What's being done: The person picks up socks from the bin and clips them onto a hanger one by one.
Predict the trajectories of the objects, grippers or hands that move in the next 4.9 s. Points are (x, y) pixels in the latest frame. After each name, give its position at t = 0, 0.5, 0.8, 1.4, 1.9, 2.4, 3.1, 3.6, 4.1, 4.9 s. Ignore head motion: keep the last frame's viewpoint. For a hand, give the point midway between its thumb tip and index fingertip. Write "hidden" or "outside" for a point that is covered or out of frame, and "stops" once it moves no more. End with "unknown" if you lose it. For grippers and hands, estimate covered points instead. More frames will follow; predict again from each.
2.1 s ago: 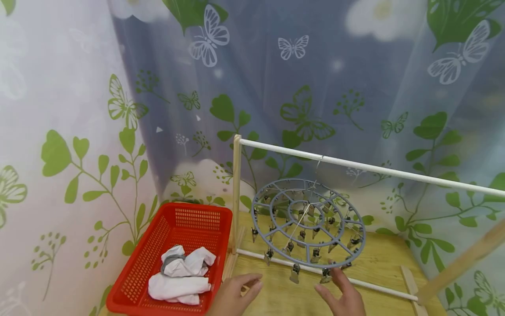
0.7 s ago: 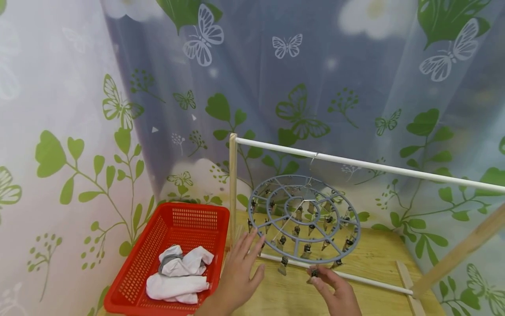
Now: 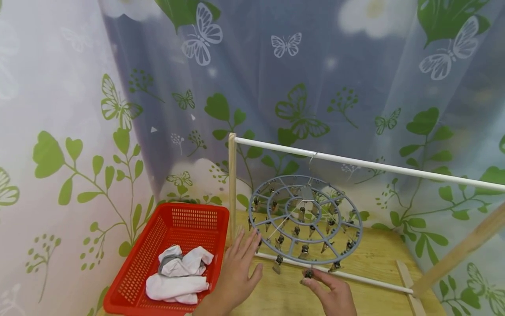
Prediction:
white sock: (192, 262) (192, 262) (192, 262) (192, 262) (192, 262) (192, 262) (192, 262) (192, 262) (205, 255) (206, 252)
left hand: (262, 244) (258, 243) (256, 244) (237, 246) (223, 247) (204, 243) (196, 243) (204, 244) (198, 247) (205, 246)
right hand: (303, 267) (300, 268) (300, 268) (301, 267) (302, 268) (306, 267) (309, 272) stops

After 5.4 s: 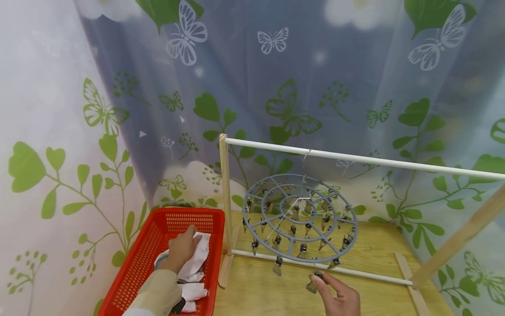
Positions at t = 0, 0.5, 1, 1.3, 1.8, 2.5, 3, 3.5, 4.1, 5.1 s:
white sock: (198, 252) (206, 245) (219, 250) (233, 265) (246, 283) (272, 309) (292, 311) (296, 310) stops
left hand: (202, 231) (208, 223) (219, 223) (227, 237) (243, 255) (272, 281) (289, 285) (294, 281) stops

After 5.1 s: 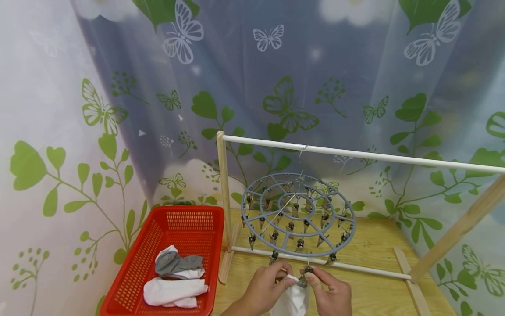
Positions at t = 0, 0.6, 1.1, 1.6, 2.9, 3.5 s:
white sock: (293, 299) (289, 299) (286, 297) (276, 293) (266, 283) (261, 277)
left hand: (292, 273) (288, 273) (283, 271) (274, 266) (263, 259) (258, 255)
right hand: (303, 263) (302, 263) (320, 263) (312, 257) (289, 255) (289, 256)

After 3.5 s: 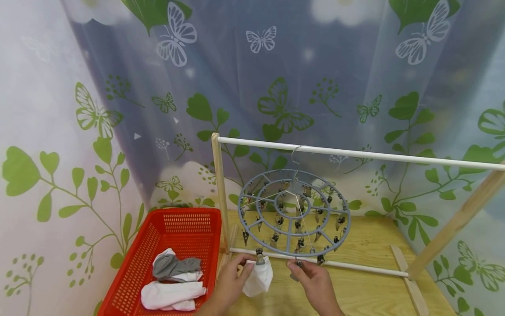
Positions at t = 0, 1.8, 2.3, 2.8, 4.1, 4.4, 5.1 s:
white sock: (259, 277) (277, 280) stops
white sock: (172, 294) (172, 294) (183, 297) (188, 298) (183, 290) (188, 281) (209, 271)

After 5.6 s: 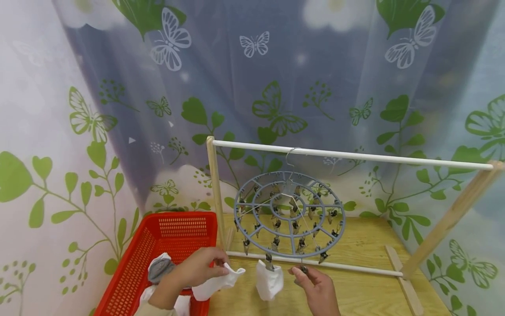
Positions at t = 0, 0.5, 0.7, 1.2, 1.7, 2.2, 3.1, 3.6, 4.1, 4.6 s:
white sock: (215, 284) (225, 286) (228, 286) (239, 295) (260, 305) (278, 306) (280, 301) (278, 298) (283, 300) (282, 301)
left hand: (231, 265) (242, 262) (245, 262) (259, 273) (272, 284) (282, 290) (286, 277) (287, 271) stops

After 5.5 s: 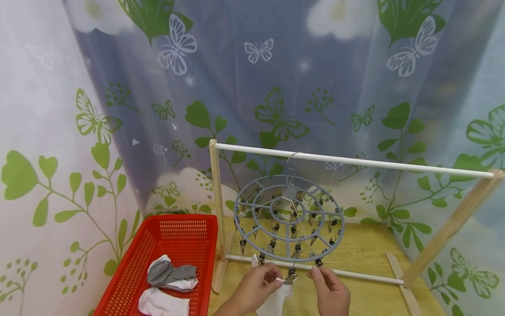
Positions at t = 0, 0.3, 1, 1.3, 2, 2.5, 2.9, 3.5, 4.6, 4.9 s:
white sock: (274, 301) (273, 299) (259, 288) stops
left hand: (282, 276) (279, 273) (270, 252) (268, 250) (263, 244) (257, 243) (256, 245) (257, 245) (256, 244) (247, 243)
right hand: (309, 261) (317, 257) (296, 259) (294, 259) (281, 260) (278, 262) (275, 264) (274, 269) (274, 262) (275, 262)

